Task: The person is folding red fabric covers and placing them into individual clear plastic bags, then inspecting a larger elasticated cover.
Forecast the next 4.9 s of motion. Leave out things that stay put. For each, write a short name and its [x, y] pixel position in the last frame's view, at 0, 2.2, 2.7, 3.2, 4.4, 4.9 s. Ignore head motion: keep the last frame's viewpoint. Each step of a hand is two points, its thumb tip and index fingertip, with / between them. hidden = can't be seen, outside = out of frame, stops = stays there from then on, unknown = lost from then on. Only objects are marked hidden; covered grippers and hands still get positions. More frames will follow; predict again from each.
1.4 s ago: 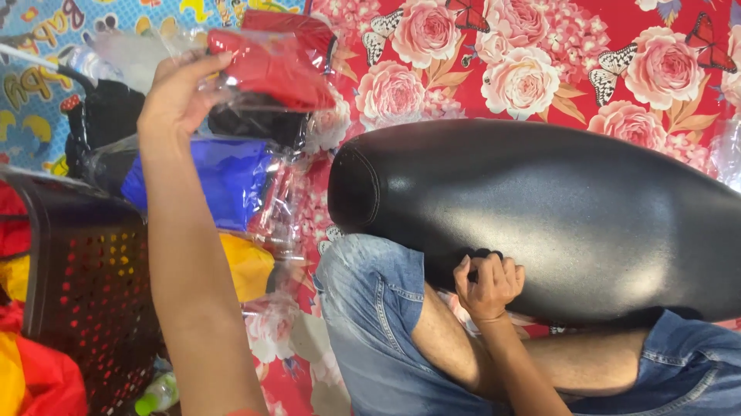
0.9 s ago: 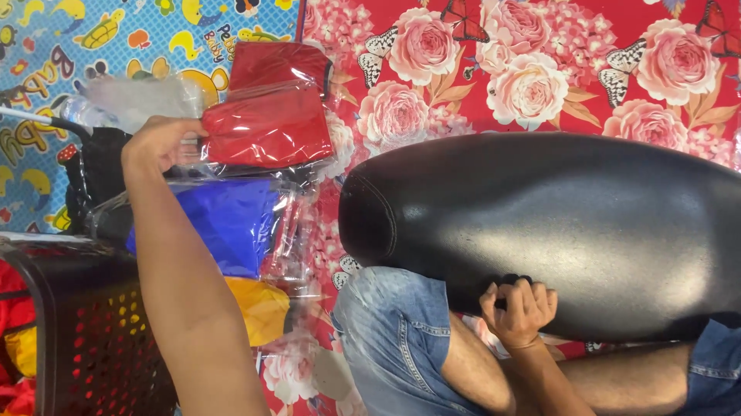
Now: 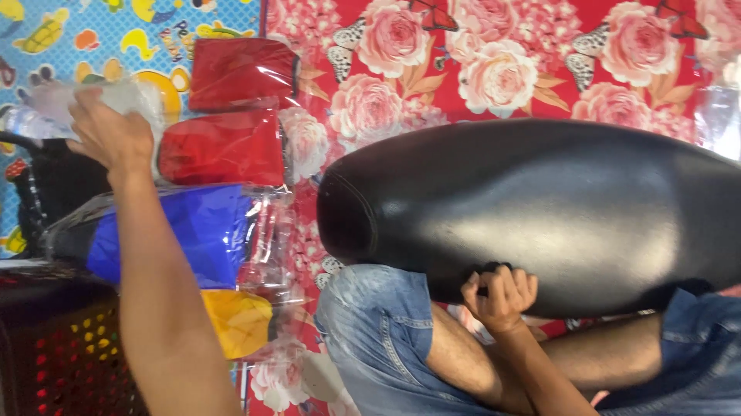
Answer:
left hand: [129, 122]/[100, 94] outside [616, 260]/[613, 250] [615, 262]/[614, 249] [450, 244]/[471, 252] [529, 180]/[595, 139]

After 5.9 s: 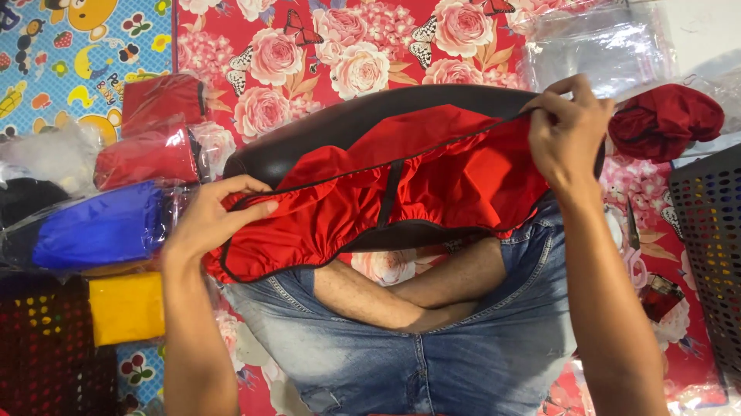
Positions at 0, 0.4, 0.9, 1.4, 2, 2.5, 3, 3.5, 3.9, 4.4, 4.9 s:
red elasticated cover with black trim: [394, 185] [395, 179] [403, 171] [410, 172] [418, 166] [415, 165] [405, 164] [407, 164] [409, 162] stops
left hand: [272, 205]/[271, 196] [297, 202]/[308, 181] [321, 213]/[332, 205] [403, 232]/[388, 213] [399, 225]/[402, 210] [399, 201]/[401, 199] [395, 192]/[399, 187] [401, 198]/[399, 201] [388, 200]/[388, 215] [380, 202]/[379, 212] [407, 220]/[408, 210]
right hand: [545, 112]/[520, 113] [452, 204]/[429, 165] [407, 221]/[407, 218] [416, 203]/[416, 213] [417, 200]/[409, 195] [417, 204]/[413, 209] [414, 205]/[408, 207] [424, 195]/[424, 199] [442, 185]/[434, 194] [456, 177]/[454, 190] [449, 190]/[446, 189]

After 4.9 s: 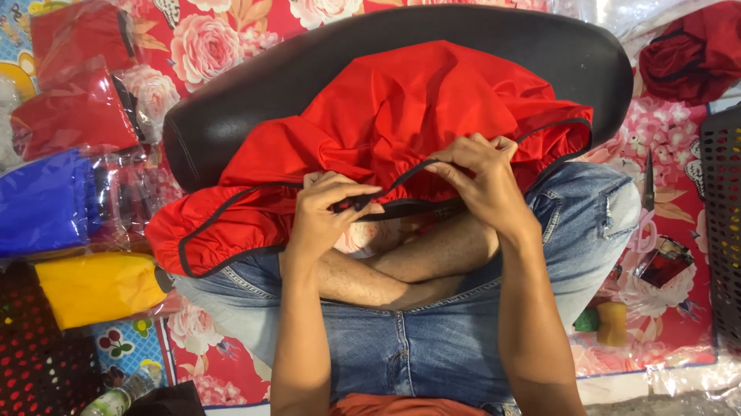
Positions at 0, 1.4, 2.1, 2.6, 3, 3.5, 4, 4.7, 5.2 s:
red elasticated cover with black trim: [384, 131] [394, 129] [393, 136] [381, 138] [381, 138] [378, 139] [378, 139] [388, 141] [384, 146]
left hand: [379, 202]/[378, 190] [346, 189]/[340, 165] [364, 158]/[372, 162] [344, 161]/[347, 167] [366, 169]/[365, 159] [347, 160]/[351, 172] [365, 166]/[362, 160] [414, 193]/[410, 161] [366, 163]/[375, 174]
right hand: [431, 162]/[427, 160] [448, 145]/[447, 162] [462, 136]/[459, 154] [474, 140]/[470, 158] [458, 141]/[461, 142] [453, 144]/[456, 169] [442, 153]/[439, 151] [465, 152]/[460, 168] [490, 135]/[481, 151]

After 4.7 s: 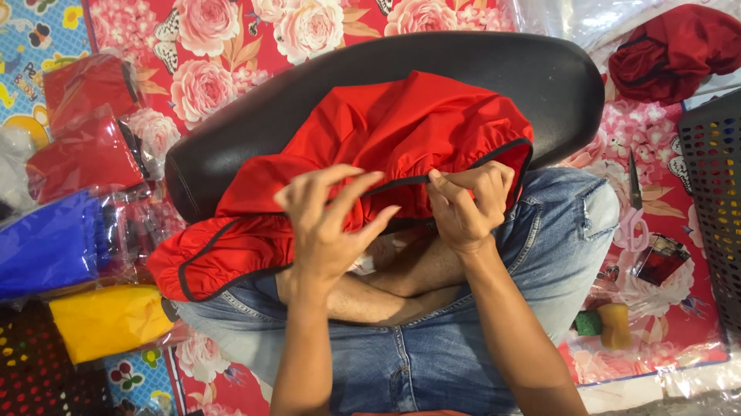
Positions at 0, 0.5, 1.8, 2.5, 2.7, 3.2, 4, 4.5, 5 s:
red elasticated cover with black trim: [365, 157] [360, 162] [354, 167] [353, 166] [351, 168] [362, 166] [354, 171] [352, 169] [345, 175]
left hand: [390, 203]/[381, 174] [345, 179]/[353, 188] [339, 176]/[343, 179] [327, 179]/[333, 175] [308, 183]/[318, 178] [391, 184]/[392, 182] [326, 179]/[334, 186] [351, 181]/[354, 172] [332, 174]/[338, 187]
right hand: [437, 162]/[434, 177] [457, 145]/[450, 160] [433, 154]/[436, 166] [432, 158]/[430, 158] [435, 155]/[434, 163] [427, 171]/[425, 183] [465, 146]/[462, 160] [429, 159]/[431, 144] [434, 154]/[435, 176]

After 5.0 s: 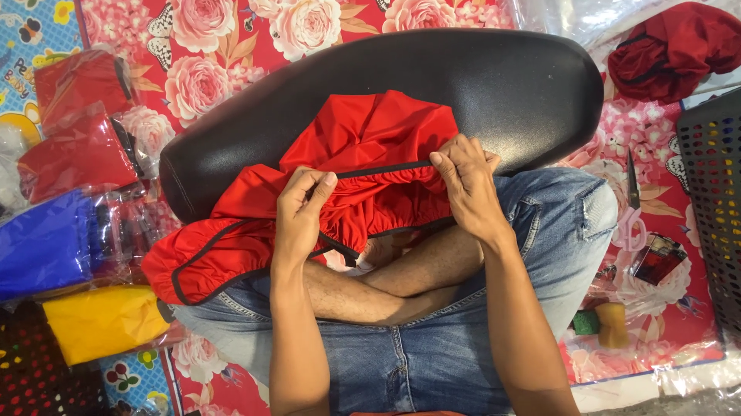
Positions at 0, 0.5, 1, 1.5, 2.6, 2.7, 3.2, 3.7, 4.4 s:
red elasticated cover with black trim: [345, 176] [346, 177] [354, 177] [352, 175] [389, 171] [386, 172] [379, 178] stops
left hand: [332, 175]/[338, 188] [344, 180]/[346, 174] [360, 206]/[351, 177] [365, 176]/[368, 184] [341, 187]/[340, 196] [329, 183]/[330, 187] [347, 177]/[352, 170] [335, 172]/[341, 189] [318, 181]/[327, 185]
right hand: [435, 155]/[436, 177] [419, 166]/[416, 160] [441, 164]/[446, 181] [435, 161]/[439, 174] [500, 126]/[498, 139] [475, 131]/[475, 142] [424, 155]/[425, 150] [441, 152]/[444, 171] [442, 148]/[441, 163]

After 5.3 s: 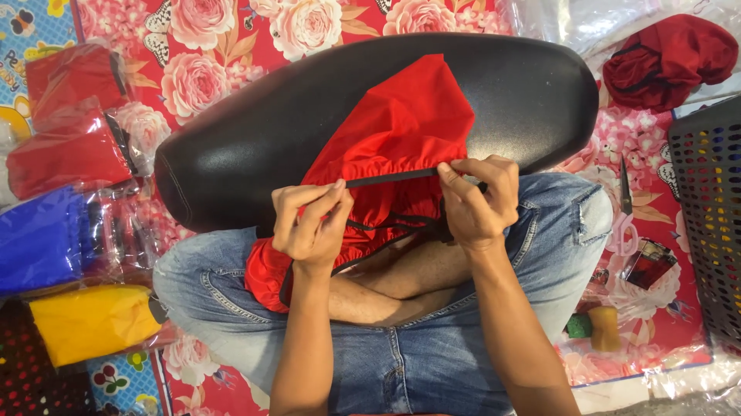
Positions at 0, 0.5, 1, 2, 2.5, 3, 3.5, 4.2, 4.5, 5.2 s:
red elasticated cover with black trim: [382, 173] [384, 167] [381, 172] [380, 172] [379, 168] [390, 171] [385, 174] [381, 178] [374, 187] [333, 213]
left hand: [337, 177]/[345, 186] [320, 179]/[330, 189] [351, 187]/[351, 183] [332, 184]/[337, 180] [359, 172]/[364, 185] [326, 184]/[334, 194] [305, 185]/[313, 193] [316, 175]/[314, 173] [318, 181]/[315, 179] [273, 222]/[274, 230]
right hand: [442, 158]/[441, 172] [475, 143]/[474, 154] [425, 167]/[422, 166] [439, 158]/[443, 167] [422, 165]/[424, 180] [452, 161]/[451, 178] [449, 166]/[452, 183] [407, 196]/[410, 191] [412, 207]/[412, 199] [403, 189]/[394, 199]

